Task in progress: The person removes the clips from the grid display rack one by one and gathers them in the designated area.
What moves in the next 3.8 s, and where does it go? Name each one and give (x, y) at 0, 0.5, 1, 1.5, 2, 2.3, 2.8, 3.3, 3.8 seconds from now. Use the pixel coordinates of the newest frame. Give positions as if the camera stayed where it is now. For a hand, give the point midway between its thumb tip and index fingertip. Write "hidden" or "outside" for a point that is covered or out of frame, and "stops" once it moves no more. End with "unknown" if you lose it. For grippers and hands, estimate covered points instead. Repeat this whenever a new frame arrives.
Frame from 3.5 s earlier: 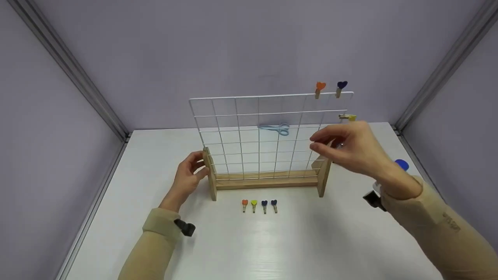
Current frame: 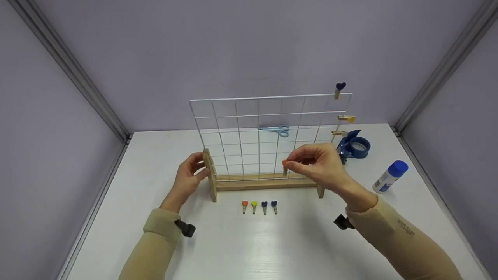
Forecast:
orange heart clip: (286, 166) (251, 213) (242, 225) stops
right hand: (287, 163) (252, 208) (244, 221) (245, 222) (244, 222) (244, 220) (258, 205) (300, 172) (348, 113)

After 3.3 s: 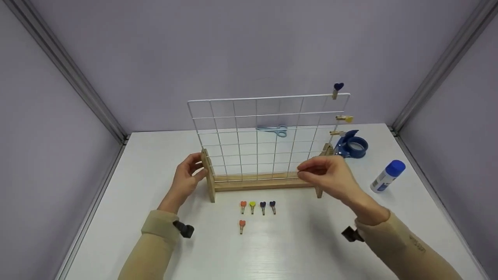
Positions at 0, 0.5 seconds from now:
right hand: (298, 172) (346, 113)

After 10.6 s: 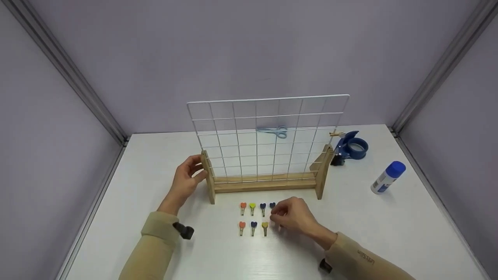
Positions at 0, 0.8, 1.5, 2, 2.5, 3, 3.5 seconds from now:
white heart clip: (337, 135) (337, 135) (338, 135) (341, 132) (350, 141) (322, 165) (278, 216)
right hand: (271, 214) (329, 166) (340, 133) (343, 131) (354, 136) (324, 162) (278, 209)

